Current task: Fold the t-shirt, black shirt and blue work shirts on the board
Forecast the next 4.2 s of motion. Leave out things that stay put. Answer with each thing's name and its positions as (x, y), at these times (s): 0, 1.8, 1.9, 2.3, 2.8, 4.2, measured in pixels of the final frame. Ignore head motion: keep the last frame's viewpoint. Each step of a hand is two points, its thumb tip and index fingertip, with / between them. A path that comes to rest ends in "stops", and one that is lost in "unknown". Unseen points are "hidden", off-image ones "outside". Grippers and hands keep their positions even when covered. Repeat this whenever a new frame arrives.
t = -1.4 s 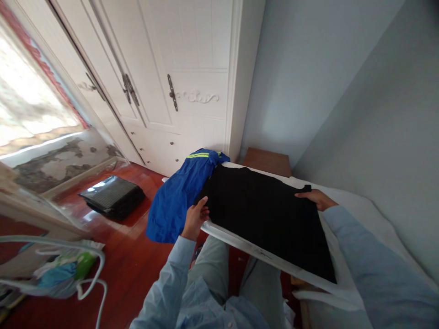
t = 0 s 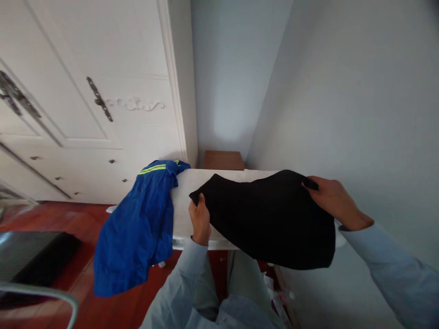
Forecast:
black shirt: (268, 218) (292, 219) (292, 212) (291, 211) (293, 204) (292, 211)
right hand: (303, 186)/(300, 187) (349, 240)/(335, 239) (346, 244)/(331, 240) (330, 233)/(329, 227) (332, 233)/(330, 228) (345, 218)/(334, 216)

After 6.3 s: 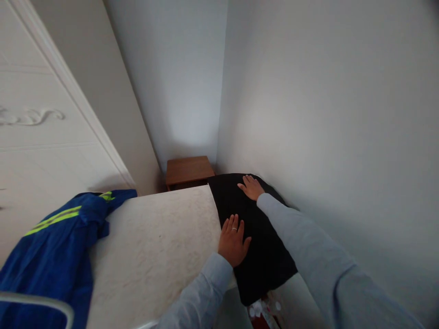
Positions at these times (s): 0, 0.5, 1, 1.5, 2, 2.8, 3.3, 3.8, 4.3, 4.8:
blue work shirt with reflective stripe: (55, 256) (55, 256) (55, 256) (55, 256) (55, 256) (55, 256) (55, 256) (57, 303) (35, 328) (60, 312)
left hand: (250, 237)/(243, 221) (249, 238)/(244, 222) (250, 239)/(244, 222) (252, 238)/(244, 221) (252, 236)/(244, 219) (261, 246)/(251, 227) (221, 262)/(218, 241) (66, 289)/(43, 284) outside outside
right hand: (238, 184)/(243, 177) (226, 181)/(229, 180) (230, 177)/(234, 181) (229, 177)/(232, 177) (228, 191)/(228, 183) (278, 220)/(274, 209) (280, 221)/(276, 213) (227, 230)/(224, 234) (91, 261)/(105, 259) (92, 230)/(90, 241)

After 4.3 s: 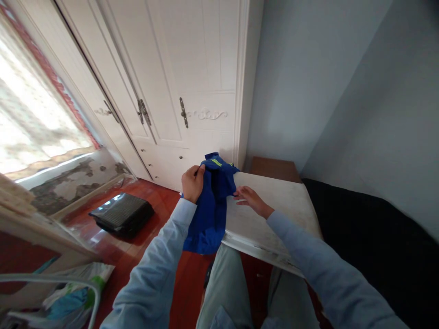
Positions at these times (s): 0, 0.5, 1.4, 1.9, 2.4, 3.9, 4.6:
blue work shirt with reflective stripe: (208, 206) (214, 206) (320, 266) (387, 281) (351, 246) (312, 280) (324, 243)
left hand: (203, 166)/(203, 178) (240, 225)/(236, 237) (269, 202)/(263, 184) (315, 225)/(307, 220) (220, 161)/(205, 168) (283, 234)/(288, 230) (246, 162)/(219, 163)
right hand: (237, 187)/(238, 192) (237, 173)/(232, 180) (332, 155)/(322, 154) unknown

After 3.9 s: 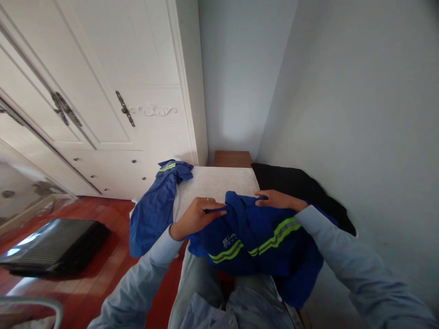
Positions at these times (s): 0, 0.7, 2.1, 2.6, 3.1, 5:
blue work shirt with reflective stripe: (257, 242) (251, 210) (236, 218) (230, 219) (230, 218) (227, 217)
left hand: (225, 212)/(230, 208) (164, 153)/(147, 159) (169, 184)/(166, 188) (151, 166)/(143, 160) (212, 196)/(206, 186) (206, 200)/(205, 188)
right hand: (254, 205)/(253, 200) (329, 155)/(337, 156) (293, 194)/(291, 192) (289, 184)/(286, 178) (282, 190)/(296, 196) (299, 175)/(306, 171)

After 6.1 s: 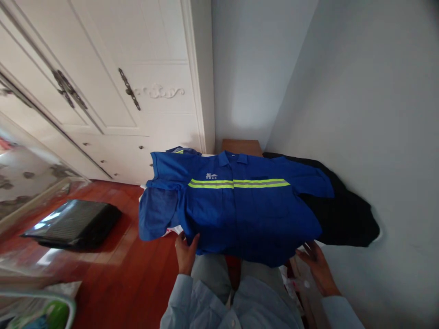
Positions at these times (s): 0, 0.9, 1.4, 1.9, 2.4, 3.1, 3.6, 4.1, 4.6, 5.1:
blue work shirt with reflective stripe: (237, 208) (238, 223) (236, 225) (235, 224) (236, 215) (234, 212) (234, 211) (235, 209) (237, 212) (236, 213)
right hand: (298, 248)/(303, 234) (304, 265)/(300, 260) (307, 279)/(299, 276) (308, 301)/(299, 291) (325, 258)/(322, 260) (311, 169)/(314, 169) (325, 167)/(320, 173) (324, 177)/(324, 178) (323, 188)/(323, 184) (322, 178)/(321, 181)

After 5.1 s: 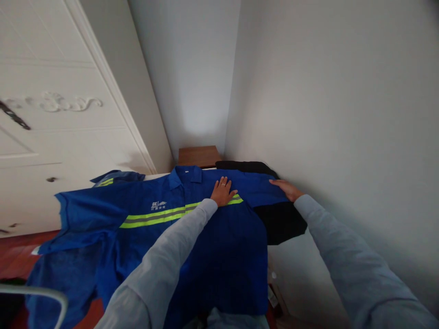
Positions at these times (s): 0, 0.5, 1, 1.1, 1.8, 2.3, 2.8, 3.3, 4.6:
blue work shirt with reflective stripe: (193, 242) (187, 244) (187, 249) (189, 250) (194, 247) (194, 247) (194, 247) (194, 247) (193, 251)
left hand: (237, 191)/(231, 182) (246, 210)/(242, 197) (214, 214)/(216, 213) (206, 206)/(208, 209) (221, 209)/(218, 200) (228, 182)/(226, 173) (226, 178)/(227, 176) (122, 196)/(117, 187) (108, 205)/(117, 203)
right hand: (266, 182)/(266, 184) (241, 181)/(238, 176) (224, 202)/(223, 193) (227, 204)/(225, 195) (244, 229)/(240, 211) (238, 223)/(234, 205) (242, 228)/(237, 212) (239, 221)/(235, 207) (138, 209)/(138, 206)

